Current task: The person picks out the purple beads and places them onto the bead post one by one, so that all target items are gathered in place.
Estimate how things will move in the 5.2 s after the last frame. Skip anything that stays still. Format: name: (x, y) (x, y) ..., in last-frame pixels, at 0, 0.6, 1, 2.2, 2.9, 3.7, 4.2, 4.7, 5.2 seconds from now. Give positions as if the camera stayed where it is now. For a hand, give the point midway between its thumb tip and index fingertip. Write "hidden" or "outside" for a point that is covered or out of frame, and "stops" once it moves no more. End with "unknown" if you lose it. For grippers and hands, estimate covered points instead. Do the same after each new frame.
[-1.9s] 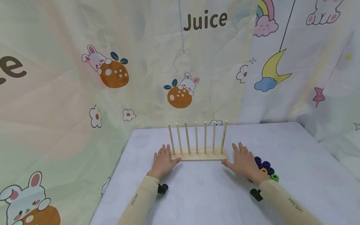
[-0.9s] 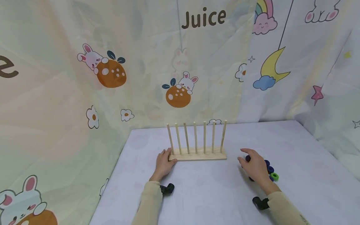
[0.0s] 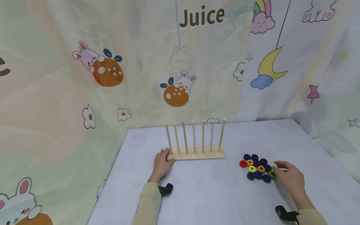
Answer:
purple bead: (268, 168) (268, 168) (268, 167) (262, 152) (241, 147) (219, 142) (208, 139) (198, 137) (188, 135)
right hand: (278, 166) (273, 167) (272, 167) (267, 152) (243, 146) (220, 142) (208, 140) (198, 138) (188, 137)

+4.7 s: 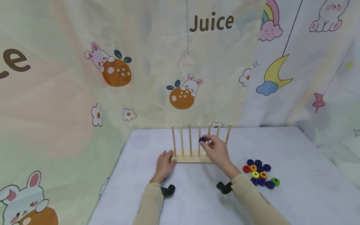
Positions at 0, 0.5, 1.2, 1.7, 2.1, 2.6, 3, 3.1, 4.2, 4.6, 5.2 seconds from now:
purple bead: (202, 140) (193, 138) (183, 131) (176, 125) (175, 122) (174, 122) (173, 124) (173, 124) (176, 155) stops
right hand: (203, 141) (193, 139) (183, 131) (177, 125) (175, 122) (174, 122) (173, 124) (173, 124) (175, 127) (180, 124) (196, 135)

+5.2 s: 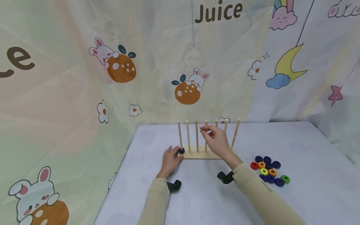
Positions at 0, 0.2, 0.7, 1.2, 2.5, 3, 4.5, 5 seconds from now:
right hand: (202, 131) (206, 135) (215, 150) (219, 160) (242, 167) (264, 161) (282, 164) (283, 165)

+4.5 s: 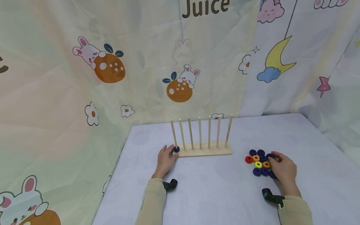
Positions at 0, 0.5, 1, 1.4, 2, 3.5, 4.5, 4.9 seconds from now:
purple bead: (271, 157) (271, 157) (272, 154) (269, 152) (260, 152) (226, 163) (214, 162) (208, 159)
right hand: (276, 157) (276, 157) (277, 154) (274, 151) (263, 152) (227, 164) (216, 162) (209, 161)

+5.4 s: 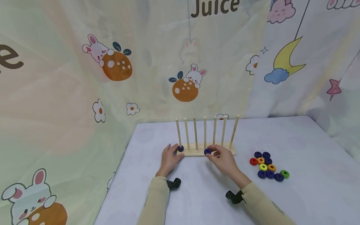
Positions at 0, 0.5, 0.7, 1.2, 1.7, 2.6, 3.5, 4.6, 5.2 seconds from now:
purple bead: (207, 151) (202, 145) (199, 144) (194, 140) (188, 133) (181, 122) (178, 116) (178, 121) (180, 146)
right hand: (208, 153) (202, 147) (200, 146) (194, 141) (188, 133) (181, 122) (177, 116) (178, 121) (179, 121)

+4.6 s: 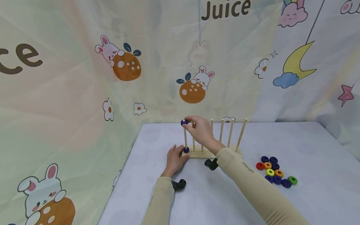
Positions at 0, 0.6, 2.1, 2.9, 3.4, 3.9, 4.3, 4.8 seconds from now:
purple bead: (184, 122) (186, 147) stops
right hand: (185, 123) (186, 122) (202, 142) (219, 154) (226, 159) (237, 160) (241, 166) (256, 167)

